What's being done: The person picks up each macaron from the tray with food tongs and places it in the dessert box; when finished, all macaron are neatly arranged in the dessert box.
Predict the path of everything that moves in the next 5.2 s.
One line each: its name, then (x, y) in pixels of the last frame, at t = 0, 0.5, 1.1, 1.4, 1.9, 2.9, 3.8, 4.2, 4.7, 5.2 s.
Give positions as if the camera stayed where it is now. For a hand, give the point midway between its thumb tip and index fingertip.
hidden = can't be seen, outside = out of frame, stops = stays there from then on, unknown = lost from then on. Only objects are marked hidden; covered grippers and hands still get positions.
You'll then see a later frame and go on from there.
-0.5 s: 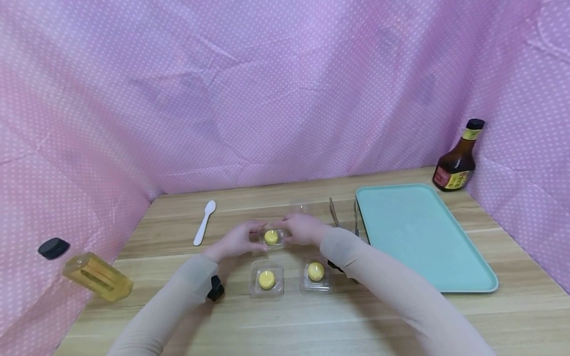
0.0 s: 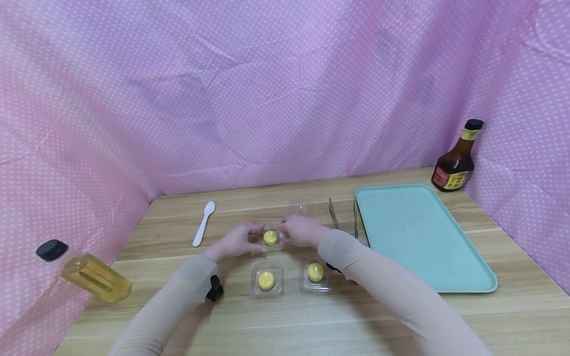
left hand: (264, 239) (263, 239) (265, 225) (272, 213) (295, 205) (300, 214) (297, 208) (300, 207) (306, 213) (305, 215)
right hand: (271, 237) (272, 237) (289, 226) (299, 221) (315, 221) (325, 232) (323, 216) (322, 212) (315, 213) (312, 216)

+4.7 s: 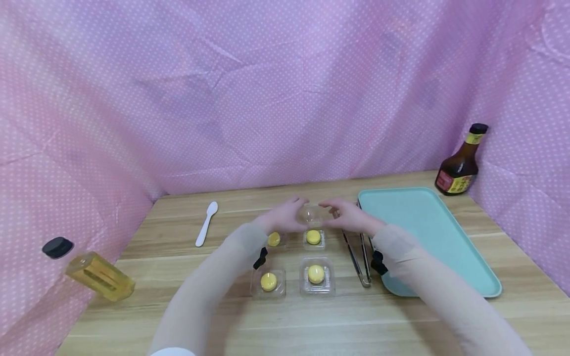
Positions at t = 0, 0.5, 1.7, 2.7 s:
clear plastic dessert box lid: (313, 214) (311, 215) (313, 232) (313, 235)
left hand: (308, 215) (308, 216) (307, 231) (308, 235)
right hand: (318, 214) (315, 217) (318, 232) (318, 237)

